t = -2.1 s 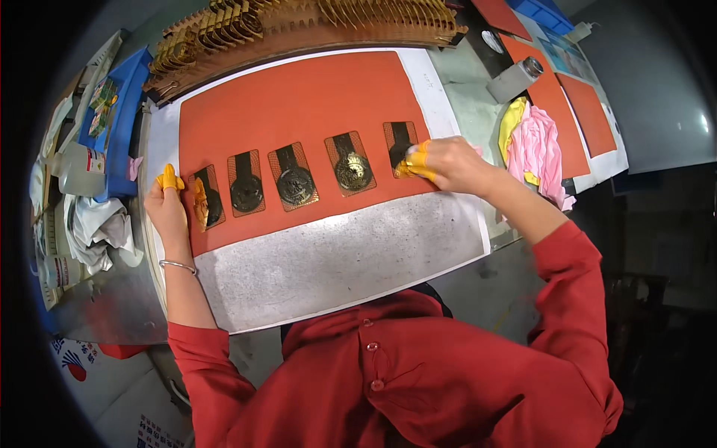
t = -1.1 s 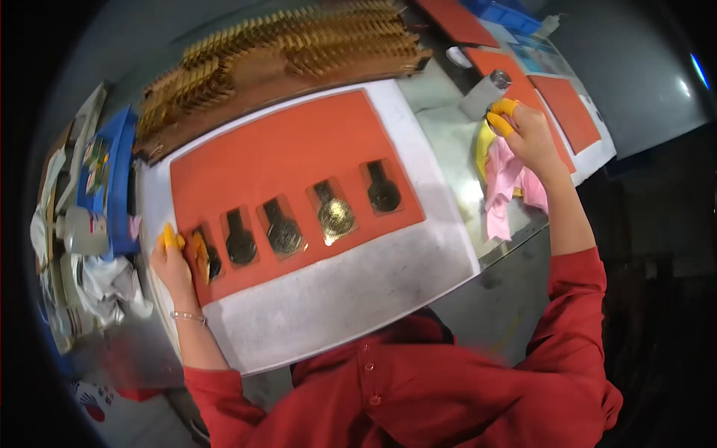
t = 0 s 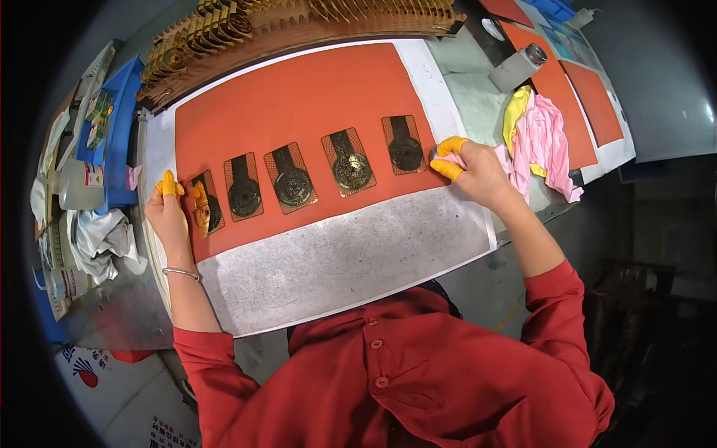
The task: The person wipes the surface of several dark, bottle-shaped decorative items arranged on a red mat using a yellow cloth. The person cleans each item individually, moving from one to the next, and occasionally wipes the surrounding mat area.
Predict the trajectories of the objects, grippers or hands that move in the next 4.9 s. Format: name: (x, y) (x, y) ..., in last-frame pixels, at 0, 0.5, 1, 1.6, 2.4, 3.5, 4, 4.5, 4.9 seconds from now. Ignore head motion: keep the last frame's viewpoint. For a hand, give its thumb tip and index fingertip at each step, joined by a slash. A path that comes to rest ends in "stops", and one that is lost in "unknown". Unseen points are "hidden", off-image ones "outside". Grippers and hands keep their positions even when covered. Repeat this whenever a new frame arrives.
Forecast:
pink wiping cloth: (457, 162) (486, 155) (481, 128) (480, 134) hidden (494, 153) (483, 133) (487, 137) (484, 150)
right hand: (439, 159)/(443, 153) (413, 139)/(413, 135) (403, 116)/(405, 110) (410, 116)/(414, 115) (409, 130)/(413, 124) (423, 141)/(422, 136) (408, 127)/(411, 122) (415, 136)/(417, 135) (426, 177)/(426, 170)

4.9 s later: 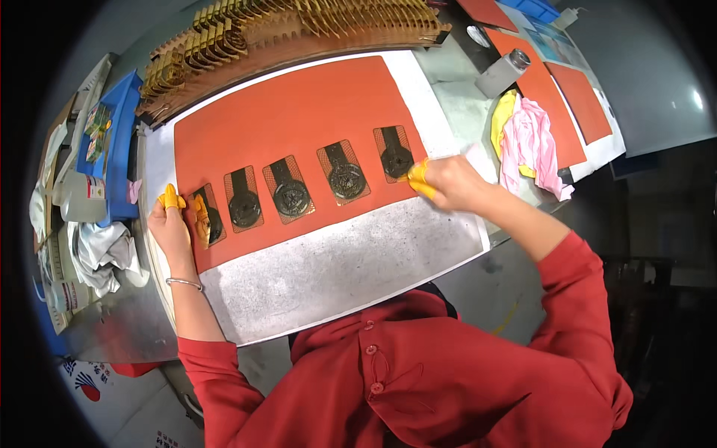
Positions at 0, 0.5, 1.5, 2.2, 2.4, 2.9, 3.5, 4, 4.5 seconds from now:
pink wiping cloth: (475, 155) (487, 159) hidden (471, 150) (464, 152) (445, 158) (457, 152) (468, 146) (458, 153)
right hand: (420, 183)/(420, 177) (417, 154)/(415, 150) (415, 153)/(415, 148) (410, 174)/(411, 169) (395, 129)/(398, 125) (395, 117)/(399, 115) (395, 140)/(396, 134) (407, 173)/(405, 165) (413, 142)/(412, 137)

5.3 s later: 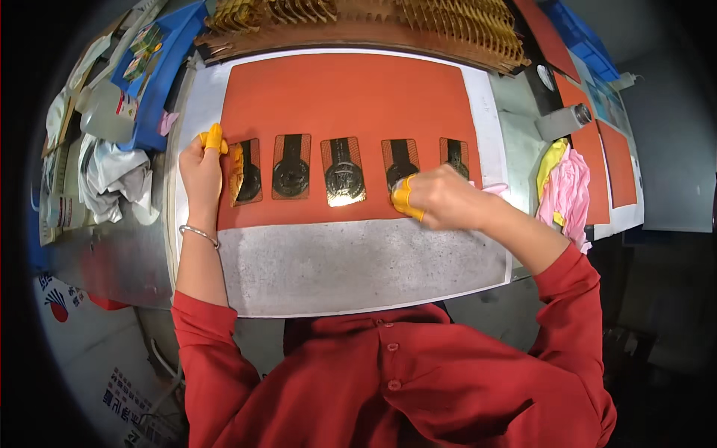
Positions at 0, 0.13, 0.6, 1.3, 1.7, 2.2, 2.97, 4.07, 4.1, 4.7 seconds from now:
pink wiping cloth: (493, 189) (485, 199) (503, 195) (507, 197) hidden hidden (493, 179) (441, 173) (450, 178) (400, 152)
right hand: (412, 192)/(411, 190) (411, 145)/(414, 139) (427, 178)/(426, 171) (502, 139)/(502, 136) (596, 115)/(599, 116) (589, 108)/(592, 101) (418, 192)/(416, 187) (354, 183)/(349, 178) (351, 182)/(347, 176) (306, 172)/(305, 169)

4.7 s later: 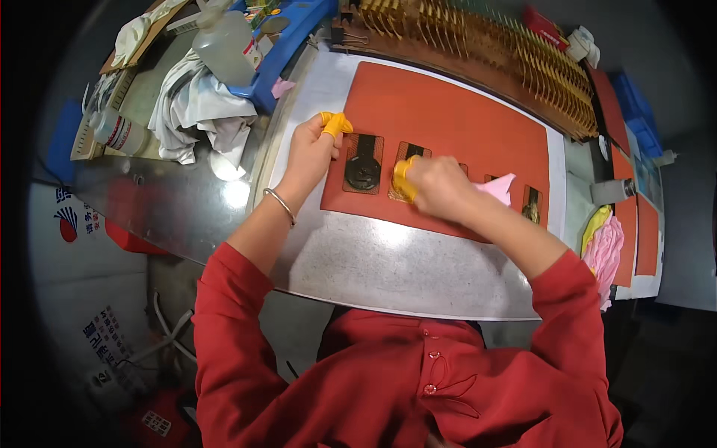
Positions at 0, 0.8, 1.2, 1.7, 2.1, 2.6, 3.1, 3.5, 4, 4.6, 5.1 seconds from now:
pink wiping cloth: (497, 189) (481, 254) (467, 296) (559, 264) (550, 258) stops
gold card with dark bottle-shaped design: (363, 164) (363, 164) (363, 164) (360, 167) (410, 131) (503, 57) (508, 61) hidden hidden hidden hidden
gold card with dark bottle-shaped design: (411, 160) (411, 160) (411, 160) (411, 160) (411, 160) (411, 160) (411, 160) (411, 160) (406, 175) (513, 53) hidden
left hand: (339, 122)/(349, 128) (321, 112)/(330, 103) (365, 184)/(363, 112) (362, 197)/(360, 135) (400, 163)/(421, 77) (484, 72)/(504, 35) (491, 73)/(500, 44) (440, 149)/(457, 84) (397, 207)/(407, 147) (501, 72)/(506, 30) (517, 90)/(516, 44)
right hand: (411, 182)/(410, 179) (359, 149)/(359, 144) (464, 283)/(464, 277) (579, 205)/(576, 205) (565, 197)/(563, 198) (565, 197)/(562, 198) (565, 196)/(563, 196) (570, 200)/(568, 197) stops

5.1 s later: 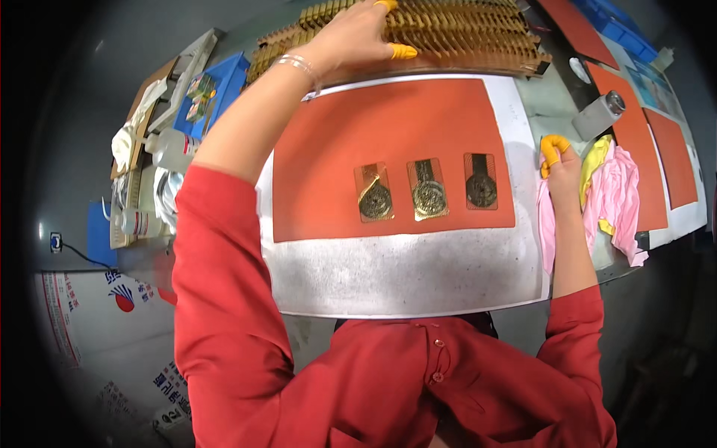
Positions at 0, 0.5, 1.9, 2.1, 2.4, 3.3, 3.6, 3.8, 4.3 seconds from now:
gold card with dark bottle-shaped design: (427, 188) (427, 188) (427, 188) (436, 194) (432, 201) (377, 31) hidden hidden hidden
left hand: (406, 60)/(389, 16) (387, 228)/(374, 165) (423, 217)/(413, 149) (435, 223)/(424, 159) (433, 223)/(425, 162) (368, 52)/(377, 10) (408, 74)/(405, 28) (470, 197)/(474, 138) (476, 211)/(474, 152)

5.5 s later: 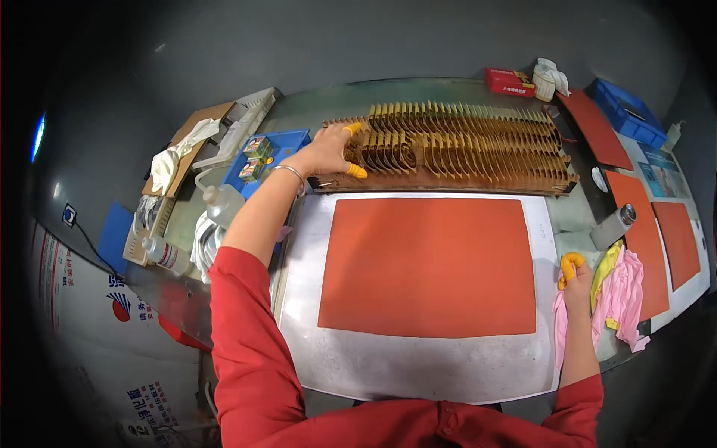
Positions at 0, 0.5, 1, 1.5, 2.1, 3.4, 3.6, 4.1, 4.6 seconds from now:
pink wiping cloth: (560, 319) (563, 325) (560, 325) (560, 326) (558, 326) (572, 325) (574, 323) (563, 320) (513, 365)
gold card with dark bottle-shaped design: hidden hidden hidden hidden hidden hidden (404, 309) (391, 297) (391, 297)
gold card with dark bottle-shaped design: hidden hidden hidden hidden hidden hidden hidden (363, 299) (355, 319)
left hand: (367, 174)/(361, 124) (389, 179)/(394, 127) (401, 176)/(402, 127) (397, 175)/(398, 125) (389, 167)/(391, 123) (413, 324)/(443, 273) (393, 328)/(418, 274) (365, 328)/(372, 265) (503, 342)/(510, 288)
right hand: (563, 261)/(563, 261) (566, 264)/(567, 263) (566, 265)/(565, 264) (566, 265)/(565, 264) (562, 264)/(561, 265) (576, 255)/(568, 253) (577, 254)/(568, 250) (565, 256)/(558, 254) (520, 295)/(510, 296)

